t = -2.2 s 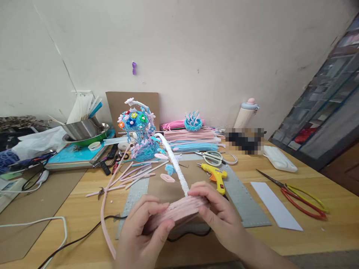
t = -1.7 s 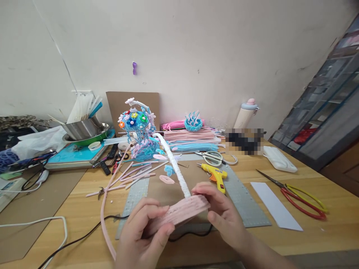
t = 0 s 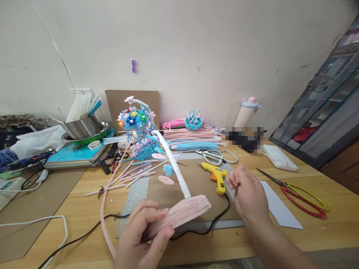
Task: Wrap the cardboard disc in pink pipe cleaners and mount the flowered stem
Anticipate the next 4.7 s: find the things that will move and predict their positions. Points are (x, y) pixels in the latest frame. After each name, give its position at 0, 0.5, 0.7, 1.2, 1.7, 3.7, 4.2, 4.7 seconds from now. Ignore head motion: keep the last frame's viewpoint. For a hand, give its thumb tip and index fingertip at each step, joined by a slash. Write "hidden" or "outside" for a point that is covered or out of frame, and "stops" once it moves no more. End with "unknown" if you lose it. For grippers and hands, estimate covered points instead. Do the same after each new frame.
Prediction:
long pink pipe cleaner strand: (104, 224) (104, 223) (104, 223) (103, 223) (103, 224) (102, 218) stops
left hand: (165, 223)/(166, 217) (165, 224)/(165, 218) (164, 225)/(164, 220) (169, 229)/(168, 221) (168, 228)/(167, 222) (164, 225)/(162, 218) unknown
right hand: (234, 166)/(235, 182) (202, 214)/(190, 198) (201, 212)/(191, 201) (203, 233)/(187, 201) (197, 224)/(184, 206) (203, 206)/(194, 199) (208, 225)/(195, 197) (197, 214)/(191, 210)

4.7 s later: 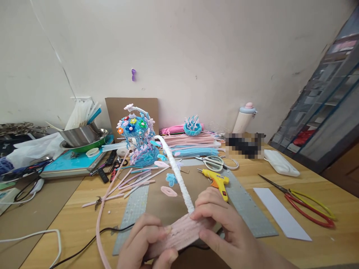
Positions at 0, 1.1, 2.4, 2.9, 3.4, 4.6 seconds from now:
pink-wrapped cardboard disc with flowered stem: (181, 233) (184, 230) (184, 231) (186, 229) (185, 231) (181, 226)
left hand: (172, 246)/(168, 237) (182, 249)/(177, 227) (192, 245)/(186, 225) (182, 237)/(180, 229) (179, 241)/(177, 230) (170, 237)/(169, 231)
right hand: (200, 228)/(193, 223) (202, 230)/(192, 220) (196, 233)/(189, 227) (203, 244)/(189, 213) (205, 232)/(194, 217) (209, 212)/(198, 202)

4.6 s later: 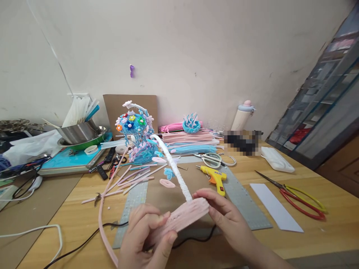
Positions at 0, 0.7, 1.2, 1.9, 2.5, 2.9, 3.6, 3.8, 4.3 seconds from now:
pink-wrapped cardboard disc with flowered stem: (179, 219) (181, 224) (181, 224) (180, 223) (181, 222) (180, 221) (180, 221) (181, 221) (182, 230)
left hand: (168, 230)/(168, 224) (169, 236)/(168, 227) (169, 236)/(168, 228) (169, 234)/(167, 229) (170, 235)/(169, 230) (170, 232)/(169, 228) (169, 231)/(169, 227) (170, 231)/(170, 225) (187, 248)/(178, 221)
right hand: (206, 206)/(196, 197) (209, 218)/(198, 205) (210, 223)/(198, 204) (208, 214)/(199, 205) (212, 214)/(202, 216) (209, 215)/(198, 216) (212, 208)/(207, 211) (209, 208)/(208, 203) (199, 235)/(186, 219)

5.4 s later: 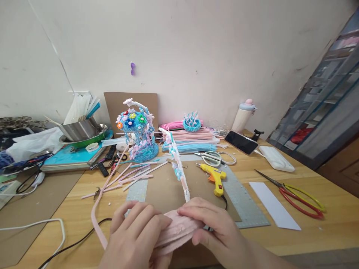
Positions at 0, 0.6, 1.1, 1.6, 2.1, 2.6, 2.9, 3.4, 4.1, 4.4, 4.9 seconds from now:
pink-wrapped cardboard disc with flowered stem: (175, 229) (168, 225) (169, 225) (173, 229) (178, 231) (174, 227) (169, 220) (165, 213) (161, 210) stops
yellow hot glue gun: (215, 174) (215, 174) (215, 174) (215, 174) (215, 174) (214, 177) (252, 177) (232, 181) (227, 216) (220, 215) (219, 216)
long pink pipe cleaner strand: (96, 225) (109, 251) (117, 254) (110, 251) (111, 249) (106, 250) (99, 253) (95, 262) (122, 183) (122, 177) (123, 174)
right hand: (193, 243)/(176, 214) (195, 222)/(180, 211) (199, 224)/(185, 211) (197, 238)/(183, 218) (217, 209)/(194, 186) (215, 185)/(227, 192) (240, 186)/(236, 186) (229, 206)/(224, 203) (226, 227)/(211, 228) (213, 223)/(204, 210) (209, 224)/(208, 228)

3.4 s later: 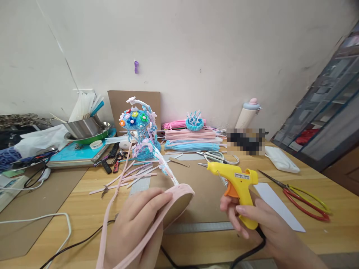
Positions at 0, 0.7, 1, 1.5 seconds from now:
yellow hot glue gun: (237, 180) (231, 214) (225, 212) (224, 214)
long pink pipe cleaner strand: (102, 254) (127, 179) (127, 174) (128, 170)
left hand: (157, 217)/(172, 197) (164, 184)/(174, 188) (164, 183)/(173, 183) (162, 180)/(172, 180)
right hand: (232, 205)/(227, 202) (230, 225)/(214, 226) (216, 221)/(207, 209) (212, 222)/(211, 226)

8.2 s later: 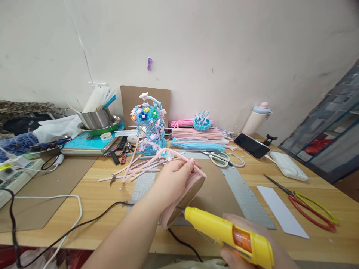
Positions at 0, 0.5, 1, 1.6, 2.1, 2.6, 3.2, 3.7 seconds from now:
pink-wrapped cardboard disc with flowered stem: (183, 195) (182, 196) (181, 196) (179, 197) (179, 198) (177, 200) (174, 202) (174, 203)
yellow hot glue gun: hidden hidden (250, 215) (225, 179) stops
long pink pipe cleaner strand: (164, 151) (163, 151) (159, 151) (153, 153) (144, 173) (128, 227) (151, 239) (150, 240)
left hand: (195, 158)/(202, 170) (195, 157)/(202, 170) (194, 159)/(201, 172) (187, 160)/(195, 171) (187, 175)/(187, 180) (165, 211)/(176, 216) (163, 222)/(168, 229) (157, 220)/(166, 230)

